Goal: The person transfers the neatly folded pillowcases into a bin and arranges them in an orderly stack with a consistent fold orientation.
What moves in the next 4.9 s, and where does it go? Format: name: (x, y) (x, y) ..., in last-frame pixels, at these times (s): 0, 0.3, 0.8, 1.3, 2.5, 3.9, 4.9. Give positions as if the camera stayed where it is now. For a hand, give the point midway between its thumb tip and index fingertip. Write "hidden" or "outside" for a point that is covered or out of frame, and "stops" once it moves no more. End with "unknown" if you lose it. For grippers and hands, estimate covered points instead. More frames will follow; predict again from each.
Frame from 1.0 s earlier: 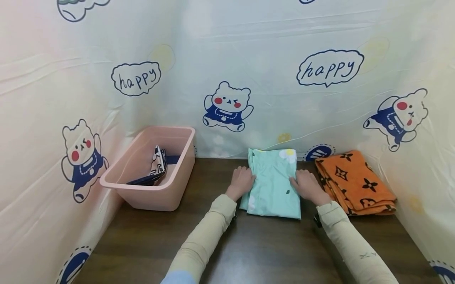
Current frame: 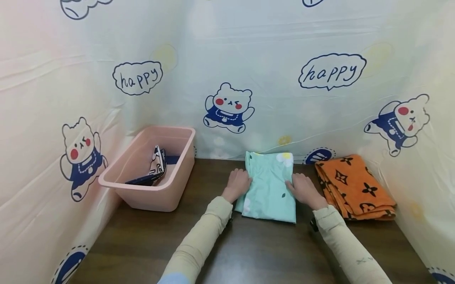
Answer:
mint green floral pillowcase: (269, 185) (269, 186) (266, 186) (266, 185) (262, 184) (258, 186) (255, 184)
left hand: (243, 182) (242, 181) (240, 181) (240, 180) (235, 178) (232, 178) (229, 176)
right hand: (284, 185) (283, 185) (281, 185) (280, 185) (276, 184) (272, 185) (269, 184)

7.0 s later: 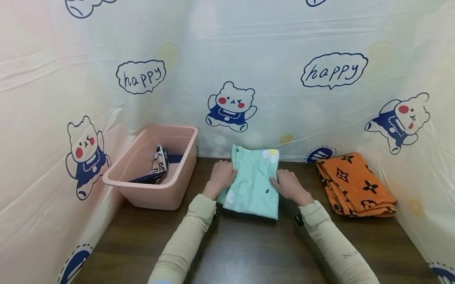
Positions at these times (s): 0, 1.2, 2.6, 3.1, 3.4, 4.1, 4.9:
mint green floral pillowcase: (253, 181) (253, 182) (247, 177) (245, 177) (245, 176) (244, 174) (243, 173)
left hand: (227, 173) (228, 173) (222, 166) (220, 166) (220, 165) (218, 164) (217, 164)
right hand: (267, 181) (267, 181) (261, 176) (259, 175) (259, 174) (257, 172) (256, 171)

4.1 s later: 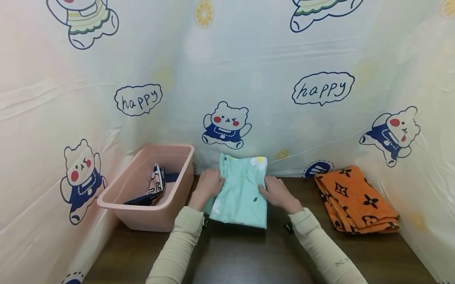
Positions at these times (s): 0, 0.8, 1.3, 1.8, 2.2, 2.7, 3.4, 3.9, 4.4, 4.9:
mint green floral pillowcase: (240, 190) (239, 189) (236, 187) (231, 186) (228, 185) (223, 184) (220, 181) (218, 179) (214, 177) (209, 174)
left hand: (215, 181) (213, 180) (209, 178) (205, 176) (201, 174) (197, 172) (193, 170) (192, 169) (187, 168) (184, 164)
right hand: (254, 187) (253, 187) (249, 184) (245, 183) (241, 182) (237, 181) (232, 177) (232, 178) (228, 175) (224, 171)

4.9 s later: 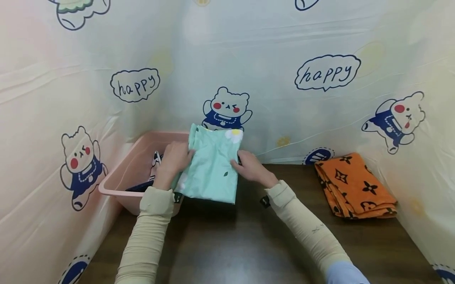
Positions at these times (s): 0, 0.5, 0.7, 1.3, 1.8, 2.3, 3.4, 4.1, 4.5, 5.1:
mint green floral pillowcase: (210, 163) (206, 162) (205, 161) (198, 158) (193, 157) (189, 157) (181, 159) (177, 159) (173, 159) (169, 161)
left hand: (184, 153) (178, 151) (176, 149) (169, 148) (164, 146) (161, 145) (152, 144) (148, 142) (145, 142) (141, 140)
right hand: (224, 160) (221, 158) (219, 157) (214, 155) (209, 154) (206, 154) (196, 156) (195, 158) (190, 157) (186, 157)

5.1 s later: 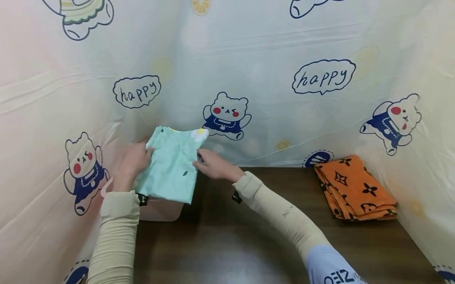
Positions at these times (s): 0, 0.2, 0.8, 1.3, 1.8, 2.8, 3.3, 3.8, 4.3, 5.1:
mint green floral pillowcase: (170, 164) (169, 164) (165, 163) (164, 163) (161, 164) (155, 164) (153, 162) (155, 163) (154, 177) (154, 177)
left hand: (143, 144) (143, 145) (136, 150) (134, 150) (132, 149) (127, 149) (126, 146) (127, 149) (130, 152) (149, 153)
right hand: (186, 161) (186, 161) (180, 161) (176, 161) (174, 163) (170, 166) (170, 166) (169, 166) (170, 162) (192, 172)

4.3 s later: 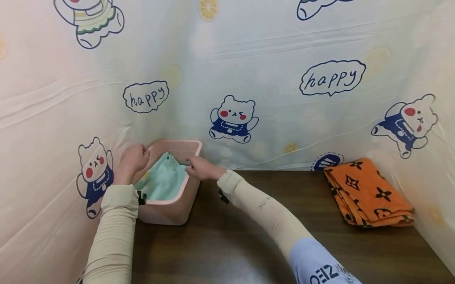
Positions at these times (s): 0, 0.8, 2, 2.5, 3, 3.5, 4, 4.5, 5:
left hand: (139, 155) (158, 156) (208, 170) (218, 182) (230, 192) (251, 197) (268, 198) (282, 202) (295, 205)
right hand: (178, 165) (200, 175) (246, 189) (272, 189) (305, 190) (339, 186) (370, 186) (381, 196) unknown

